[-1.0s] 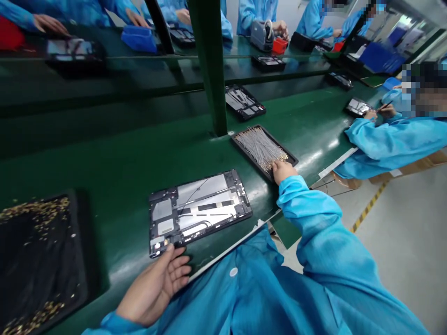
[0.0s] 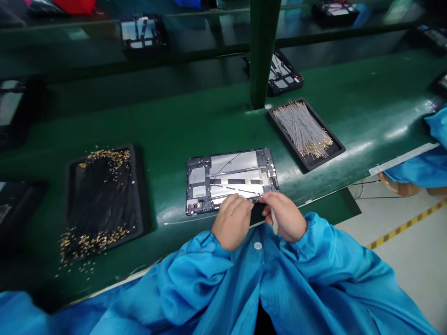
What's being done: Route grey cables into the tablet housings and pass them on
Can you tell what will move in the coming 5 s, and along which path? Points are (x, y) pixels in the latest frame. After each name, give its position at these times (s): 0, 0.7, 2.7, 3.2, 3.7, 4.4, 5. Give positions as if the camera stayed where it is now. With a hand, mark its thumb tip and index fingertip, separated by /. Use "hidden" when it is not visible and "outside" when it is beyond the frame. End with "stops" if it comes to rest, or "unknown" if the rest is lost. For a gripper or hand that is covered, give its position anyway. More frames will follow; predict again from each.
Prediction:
black tablet housing with silver panels: (231, 181) (231, 181) (192, 126) (169, 101) outside stops
cream-handled pressing tool: (274, 221) (263, 197) hidden hidden hidden (291, 195) (291, 196)
thin grey cable with gold ends: (212, 216) (231, 193) hidden hidden hidden hidden hidden
left hand: (250, 207)/(253, 205) (249, 202)/(252, 201) (159, 133)/(160, 136) (133, 110)/(140, 107) (201, 160)/(201, 158) (206, 221)/(203, 213) (208, 222)/(203, 213)
right hand: (263, 194)/(260, 197) (272, 190)/(269, 182) (286, 194)/(283, 194) unknown

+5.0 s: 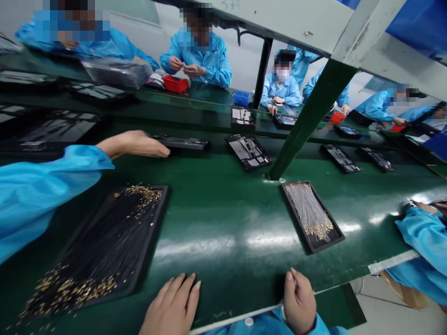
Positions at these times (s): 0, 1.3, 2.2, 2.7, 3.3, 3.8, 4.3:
black tablet housing with silver panels: (248, 151) (248, 151) (236, 148) (224, 144) (229, 228) (235, 240) (236, 237)
left hand: (198, 294)/(194, 277) (199, 292)/(194, 276) (230, 162)/(229, 169) (210, 154)/(213, 156) (196, 216)/(203, 220) (137, 226)/(130, 224) (115, 223)/(118, 219)
right hand: (288, 278)/(286, 272) (287, 278)/(286, 273) (297, 282)/(293, 286) unknown

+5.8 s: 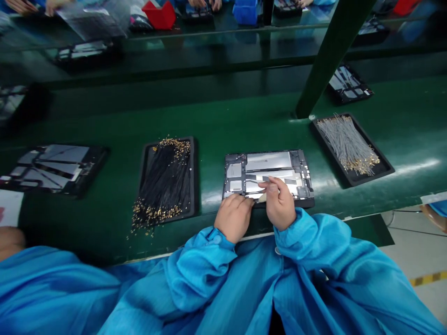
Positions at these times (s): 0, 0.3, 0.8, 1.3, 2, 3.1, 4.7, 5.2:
black tablet housing with silver panels: (267, 177) (267, 176) (267, 177) (269, 179) (269, 177) (266, 183) (286, 183) (289, 185)
left hand: (252, 203)/(253, 201) (252, 203)/(253, 202) (250, 205)/(252, 203) (251, 203)/(252, 203) (251, 204)/(252, 203) (219, 203)/(220, 205) (241, 209)/(248, 211) (239, 206)/(244, 209)
right hand: (269, 186)/(266, 178) (267, 188)/(263, 182) (256, 189)/(252, 190) (263, 176)/(259, 177) (264, 182)/(260, 177) (261, 176)/(258, 172) (364, 166)/(361, 166) (354, 167)/(352, 167)

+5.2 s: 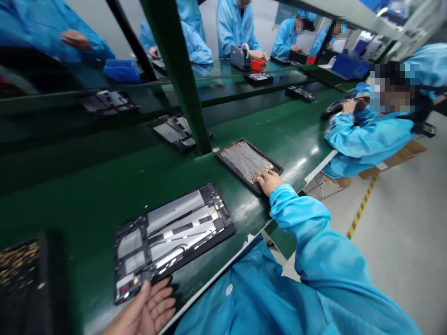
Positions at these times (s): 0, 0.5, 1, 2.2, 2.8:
thin grey cable with gold ends: hidden (256, 169) (232, 174) (181, 240) (180, 240)
right hand: (259, 177)/(261, 176) (268, 178)/(266, 183) (248, 197)/(246, 202) (216, 221)/(215, 213) (216, 217)/(214, 214)

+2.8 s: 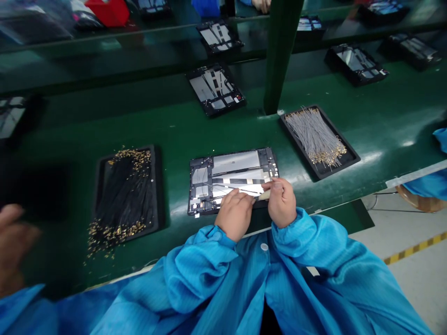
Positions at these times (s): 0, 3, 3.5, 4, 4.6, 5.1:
black tablet housing with silver panels: (233, 181) (228, 84) stops
black tablet housing with silver panels: (215, 88) (176, 88) (168, 77) (224, 184) (245, 183) (244, 181)
cream-handled pressing tool: (263, 195) hidden hidden hidden (278, 228) hidden
left hand: (251, 201)/(254, 200) (168, 95)/(187, 106) (157, 94)/(164, 96) (183, 152)/(193, 156) (132, 192)/(128, 194) (164, 195)/(168, 191)

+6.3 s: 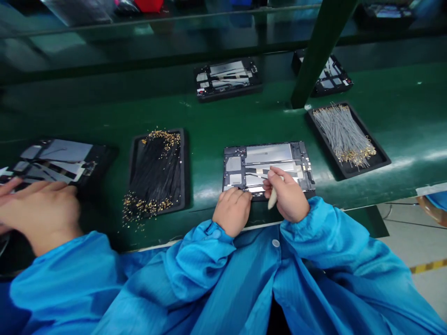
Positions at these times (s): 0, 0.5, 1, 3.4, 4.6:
black tablet housing with silver panels: (267, 169) (267, 169) (268, 168) (259, 173) (271, 171)
cream-handled pressing tool: (272, 196) (263, 190) (262, 191) hidden hidden
left hand: (250, 198)/(250, 196) (251, 197)/(252, 195) (251, 197)/(252, 195) (244, 200)/(249, 204) (287, 212)/(292, 212)
right hand: (269, 172)/(267, 170) (271, 180)/(268, 174) (270, 179)/(266, 175) (365, 167)/(361, 182) (293, 207)/(292, 219)

